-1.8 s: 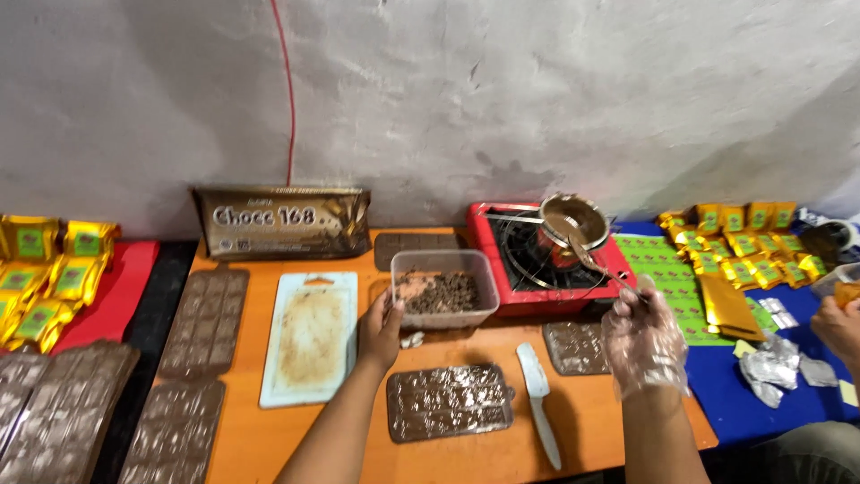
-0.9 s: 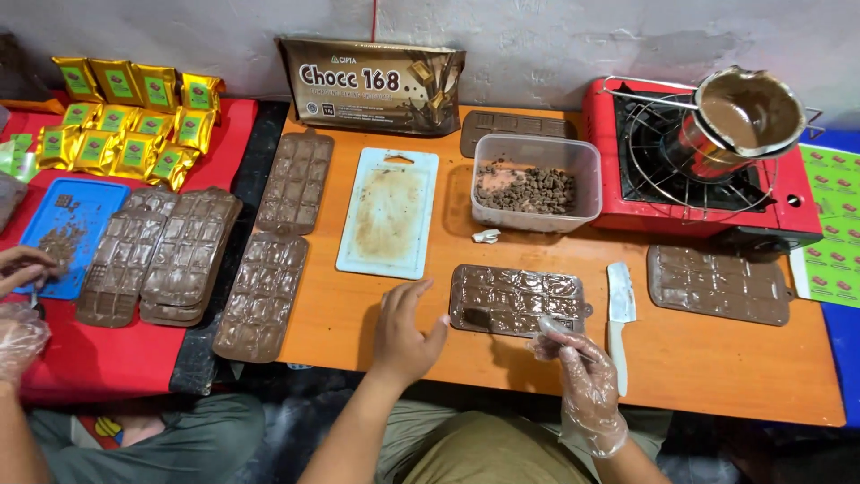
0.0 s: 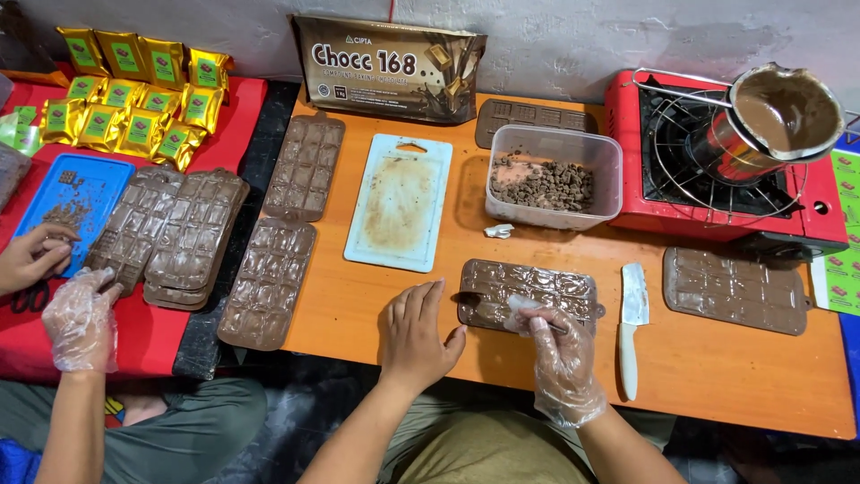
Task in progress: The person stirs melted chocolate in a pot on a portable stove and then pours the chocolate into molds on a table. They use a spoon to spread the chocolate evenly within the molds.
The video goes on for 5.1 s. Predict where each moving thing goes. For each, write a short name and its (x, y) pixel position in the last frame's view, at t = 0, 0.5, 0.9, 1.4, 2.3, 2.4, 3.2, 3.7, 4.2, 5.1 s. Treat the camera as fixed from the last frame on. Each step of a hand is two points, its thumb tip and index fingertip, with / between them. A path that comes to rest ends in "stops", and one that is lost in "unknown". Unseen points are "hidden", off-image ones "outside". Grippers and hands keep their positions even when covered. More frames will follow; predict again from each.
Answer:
chocolate-coated metal spoon: (493, 302) (494, 310) (506, 319) (517, 326) (493, 306) (496, 303) (540, 313) (570, 316) (590, 317) (567, 336)
left hand: (462, 329)/(440, 282) (436, 334)/(436, 282) stops
right hand: (537, 321)/(522, 317) (542, 329)/(527, 324) (553, 337)/(542, 334) (559, 343)/(542, 344) (529, 342)/(513, 328) (531, 338)/(516, 326) (571, 352)/(557, 338) (604, 362)/(593, 350) (621, 363)/(609, 349) (602, 388)/(590, 373)

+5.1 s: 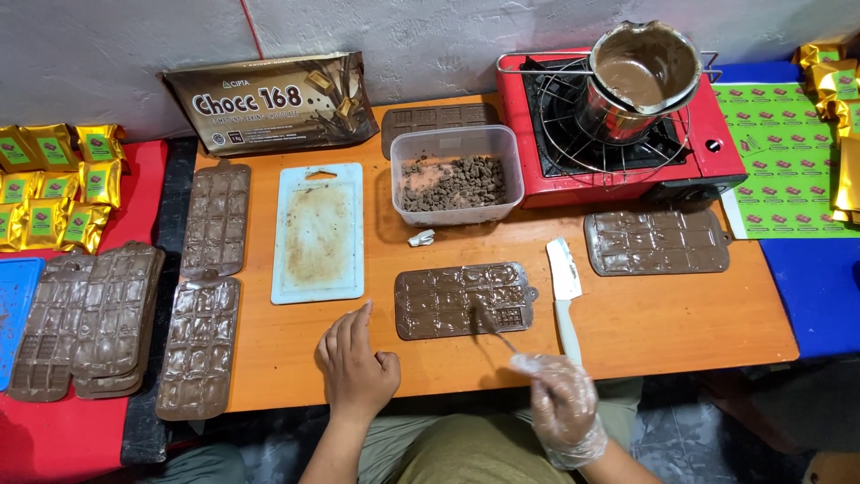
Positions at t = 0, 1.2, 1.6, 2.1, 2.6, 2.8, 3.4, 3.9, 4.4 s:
chocolate-coated metal spoon: (494, 332) (450, 336) (507, 332) (517, 331) (530, 332) (530, 336) (411, 340) (409, 336) (402, 328)
right hand: (536, 376)/(523, 364) (496, 378)/(467, 364) (548, 377)/(527, 363) (557, 376)/(537, 363) (568, 381)/(548, 366) (568, 384)/(550, 371) (456, 377)/(432, 366) (451, 381)/(426, 368) (445, 364)/(419, 355)

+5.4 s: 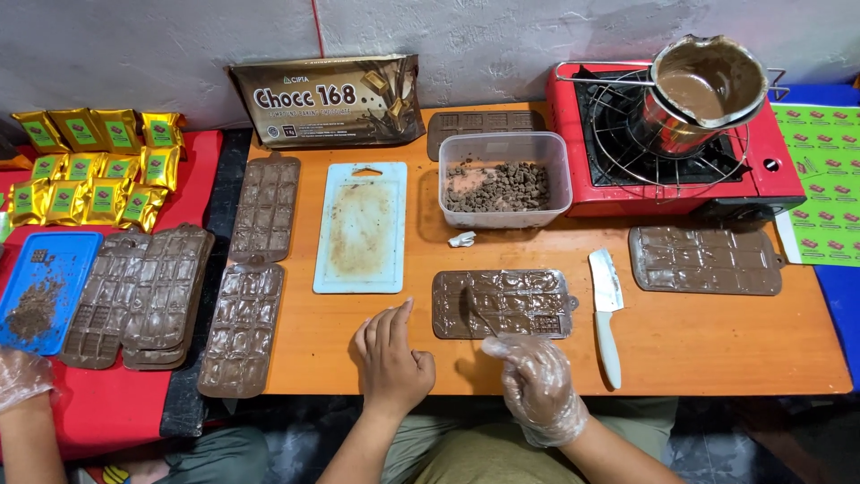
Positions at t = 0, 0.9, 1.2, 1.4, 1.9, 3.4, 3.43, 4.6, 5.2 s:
chocolate-coated metal spoon: (478, 316) (479, 316) (499, 316) (529, 317) (558, 314) (473, 333) (474, 333) (503, 336) (518, 335)
right hand: (515, 357)/(492, 345) (509, 360)/(492, 345) (534, 368)/(512, 349) (561, 363)/(545, 349) (592, 362)/(577, 348) (516, 379)/(493, 362) (514, 381)/(492, 365) (544, 383)/(521, 368) (558, 382)/(536, 366)

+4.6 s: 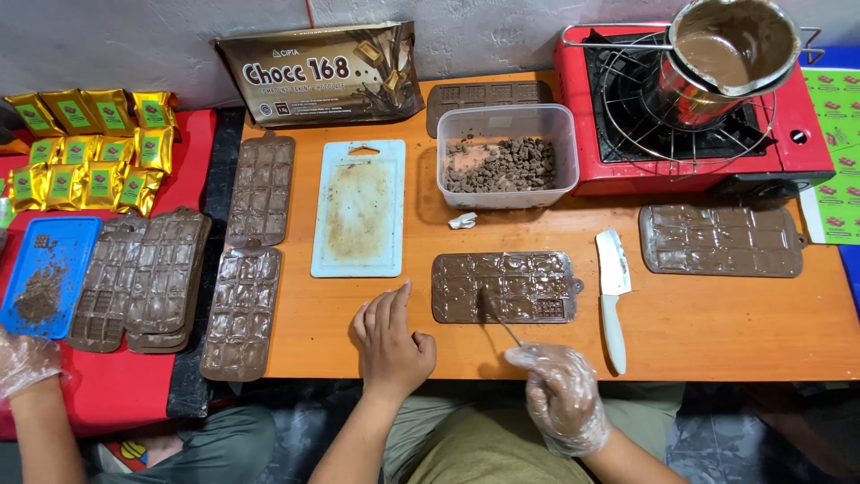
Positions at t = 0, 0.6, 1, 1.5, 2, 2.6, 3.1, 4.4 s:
chocolate-coated metal spoon: (500, 321) (515, 320) (513, 321) (526, 322) (557, 324) (577, 328) (587, 325) (589, 293)
right hand: (542, 369)/(517, 354) (556, 368)/(534, 352) (561, 375)/(534, 358) (564, 374)/(546, 359) (596, 381)/(576, 365) (621, 378)/(606, 372) (634, 379)/(633, 372) (627, 352)/(616, 332)

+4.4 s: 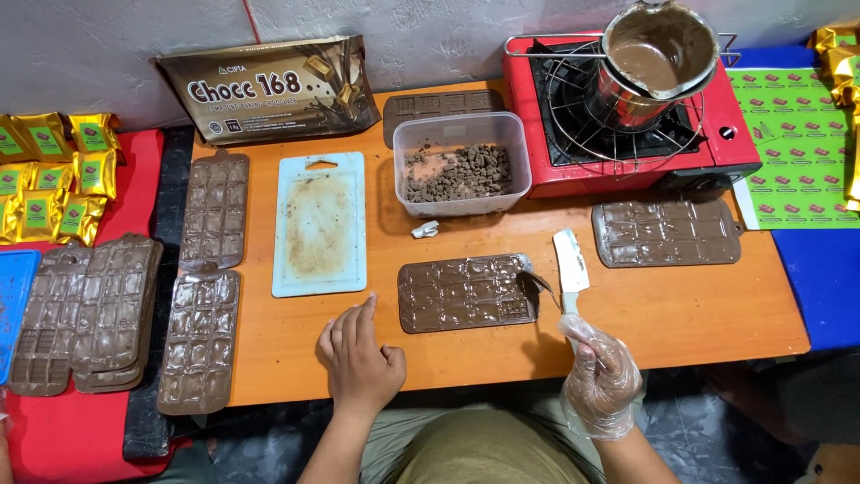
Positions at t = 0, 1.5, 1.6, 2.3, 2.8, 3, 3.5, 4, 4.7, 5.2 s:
chocolate-coated metal spoon: (548, 292) (555, 310) (554, 317) (524, 319) (523, 317) (503, 317) (475, 325) (463, 327) (481, 282) (479, 284)
right hand: (586, 345)/(575, 327) (603, 354)/(592, 343) (603, 364)/(589, 355) (563, 372)/(553, 355) (563, 373)/(553, 355) (545, 374)/(532, 353) (514, 370)/(499, 353) (502, 367)/(487, 348) (512, 320)/(506, 309) (510, 322)/(506, 312)

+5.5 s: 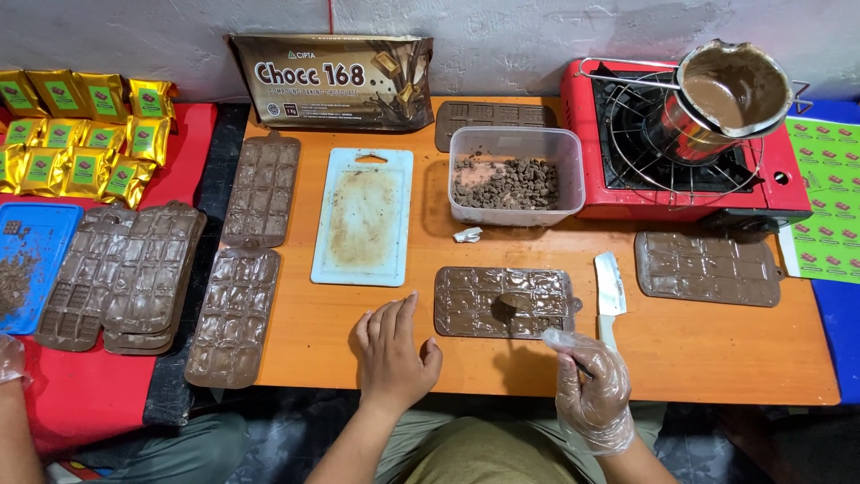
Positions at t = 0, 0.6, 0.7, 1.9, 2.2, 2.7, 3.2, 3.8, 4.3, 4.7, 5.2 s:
chocolate-coated metal spoon: (532, 313) (499, 291) (494, 290) (500, 309) (504, 335) (505, 343) (508, 351) (468, 356) (525, 359) (537, 359) (542, 354)
right hand: (565, 353)/(558, 345) (539, 321)/(529, 312) (529, 316)/(520, 307) (541, 339)/(536, 333) (548, 364)/(540, 361) (553, 374)/(548, 370) (558, 386)/(549, 378) (515, 393)/(498, 384) (572, 394)/(560, 391) (587, 398)/(577, 392) (593, 395)/(581, 389)

